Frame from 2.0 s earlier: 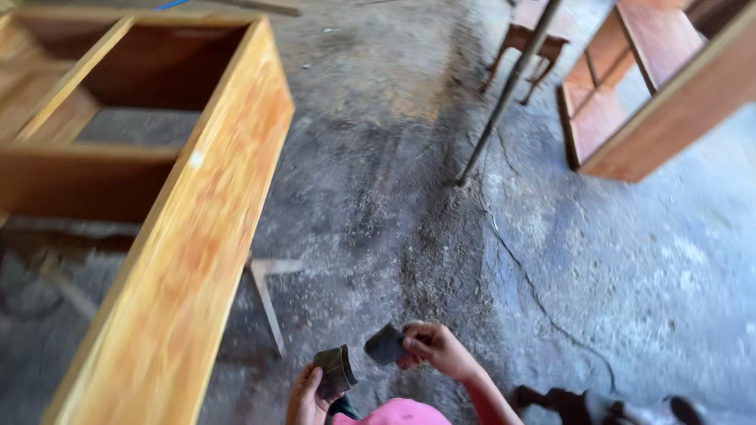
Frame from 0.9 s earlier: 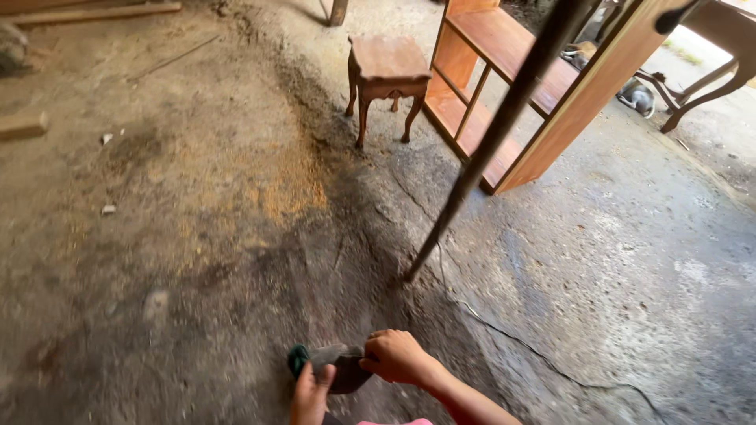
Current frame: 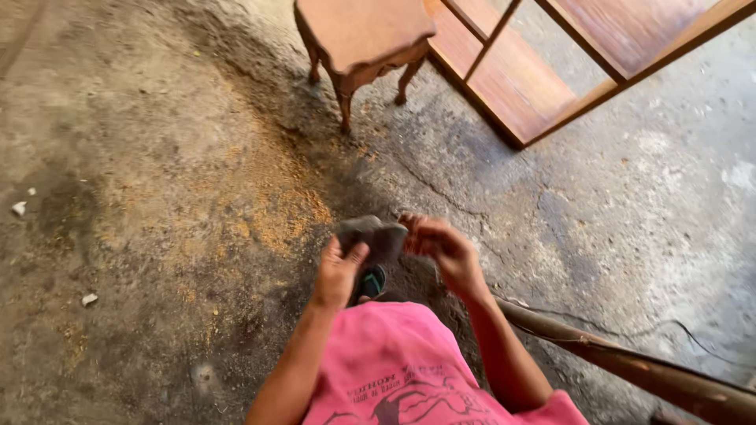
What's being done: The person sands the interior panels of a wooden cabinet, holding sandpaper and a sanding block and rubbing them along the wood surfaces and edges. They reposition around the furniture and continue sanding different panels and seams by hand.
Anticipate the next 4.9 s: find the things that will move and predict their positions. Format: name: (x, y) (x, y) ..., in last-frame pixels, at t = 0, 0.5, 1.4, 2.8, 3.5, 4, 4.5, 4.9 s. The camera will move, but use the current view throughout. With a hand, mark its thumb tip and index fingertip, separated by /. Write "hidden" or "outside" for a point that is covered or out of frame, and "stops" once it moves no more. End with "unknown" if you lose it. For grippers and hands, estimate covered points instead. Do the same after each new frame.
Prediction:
curled gray sandpaper: (357, 233) (369, 107) outside outside stops
dark sandpaper with olive backing: (385, 243) (386, 114) outside outside stops
folded reddish-brown sandpaper: (411, 227) (440, 122) (542, 79) outside outside outside outside outside
small carved wooden stool: (364, 26) (364, 26) (364, 26) (373, 31) outside outside outside outside
left hand: (364, 241)/(366, 223) (372, 120)/(366, 106) (520, 7)/outside (355, 13)/(316, 21) outside outside outside outside
right hand: (430, 243)/(425, 229) (444, 135)/(440, 133) (550, 88)/(551, 83) outside outside outside outside outside

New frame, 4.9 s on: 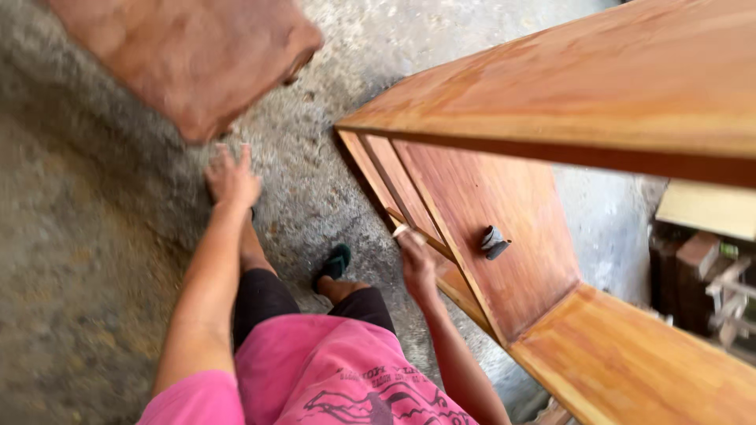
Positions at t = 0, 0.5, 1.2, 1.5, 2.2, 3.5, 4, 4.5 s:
folded reddish-brown sandpaper: (402, 233) (479, 243) (462, 237) (464, 174) (460, 88) (479, 77) (448, 106) (482, 92)
left hand: (270, 169)/(250, 121) (366, 260)/(349, 224) (396, 185)/(417, 141) (384, 195)/(406, 136) (404, 206)/(419, 140) (404, 217)/(418, 146) (401, 217)/(416, 149) (401, 218)/(406, 155)
right hand: (400, 235)/(396, 217) (463, 251)/(470, 235) (451, 232)/(460, 219) (456, 185)/(464, 161) (457, 93)/(467, 67) (462, 90)/(475, 64) (453, 98)/(459, 76) (471, 99)/(482, 73)

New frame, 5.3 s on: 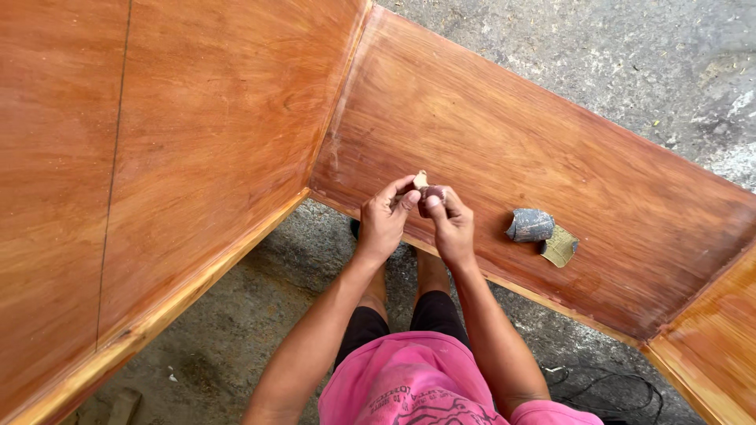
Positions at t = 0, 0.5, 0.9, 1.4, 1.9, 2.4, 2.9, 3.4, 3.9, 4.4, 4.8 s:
folded reddish-brown sandpaper: (428, 191) (385, 152) (366, 58) (363, 67) (390, 13) (374, 57) (375, 77) (343, 151) (354, 121) (332, 219) (331, 286)
left hand: (413, 195)/(412, 184) (376, 160)/(362, 139) (375, 190)/(362, 138) (378, 183)/(364, 130) (386, 209)/(374, 146) (388, 217)/(376, 144) (383, 214)/(375, 157) (259, 307)/(248, 274) (271, 289)/(269, 258) (282, 289)/(285, 258) (322, 300)/(333, 274)
right hand: (426, 198)/(418, 195) (380, 133)/(381, 127) (360, 36)/(378, 47) (363, 17)/(375, 27) (382, 4)/(387, 21) (370, 13)/(380, 22) (361, 61)/(366, 71) (337, 139)/(344, 146) (344, 139)/(349, 151) (330, 217)/(336, 213) (331, 282)/(332, 272)

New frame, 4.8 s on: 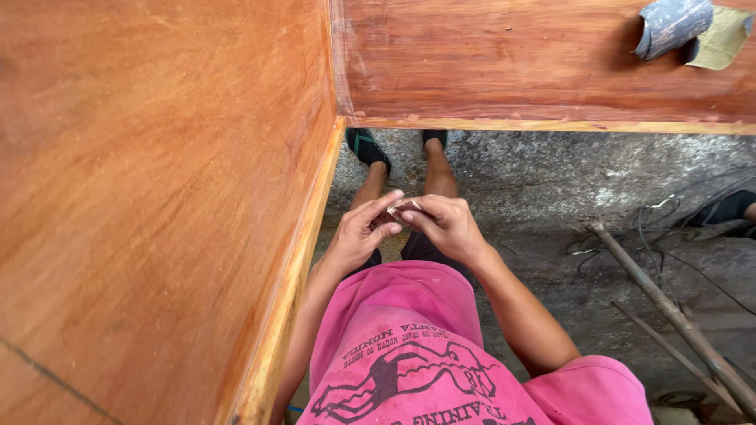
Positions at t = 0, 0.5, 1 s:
folded reddish-brown sandpaper: (400, 210) (416, 204) (423, 123)
left hand: (397, 229)/(397, 196) (404, 204)/(397, 197) (359, 191)/(303, 178)
right hand: (399, 205)/(395, 193) (429, 217)/(416, 202) (445, 141)/(416, 125)

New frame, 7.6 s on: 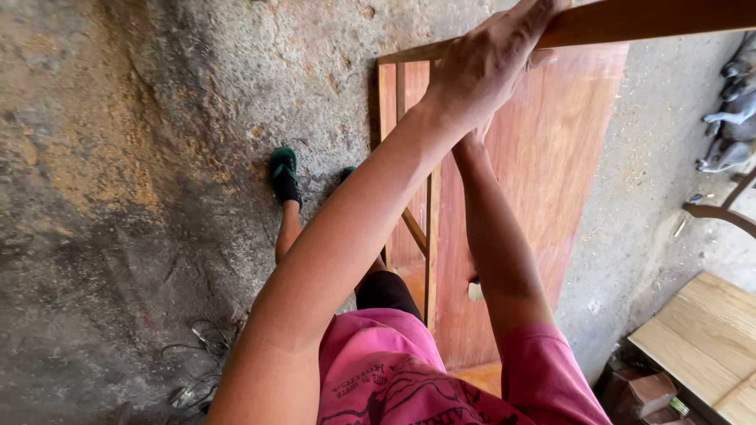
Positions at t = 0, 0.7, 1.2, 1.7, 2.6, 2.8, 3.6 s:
curled gray sandpaper: hidden (494, 267) (494, 267) (494, 267) (494, 267) (494, 267) (529, 215)
dark sandpaper with olive backing: (475, 290) (475, 290) (475, 290) (475, 290) (475, 290) (475, 290) (515, 211)
folded reddish-brown sandpaper: hidden (441, 198) (436, 234) (443, 282) (418, 306) (416, 303) (400, 298)
left hand: (564, 4)/outside (555, 24)/(563, 31) (563, 49)/(573, 6) (528, 57)/(524, 34) unknown
right hand: (433, 77)/(434, 61) (427, 181)/(439, 147) (423, 218)/(437, 188) (434, 267)/(457, 251) (407, 299)/(426, 297) (403, 297)/(422, 295) (390, 293)/(411, 293)

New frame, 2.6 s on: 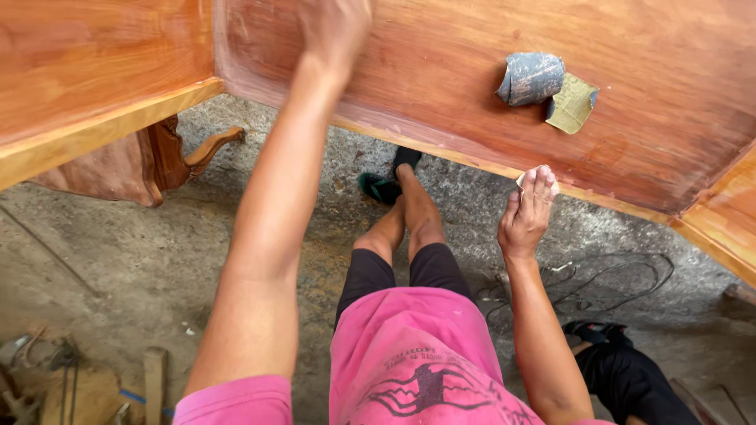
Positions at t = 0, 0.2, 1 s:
curled gray sandpaper: (530, 78) (530, 78) outside
dark sandpaper with olive backing: (572, 103) (572, 103) outside
folded reddish-brown sandpaper: (536, 182) (532, 182) (517, 191)
right hand: (517, 190)/(533, 166) (512, 191)/(528, 168) (501, 198)/(521, 176)

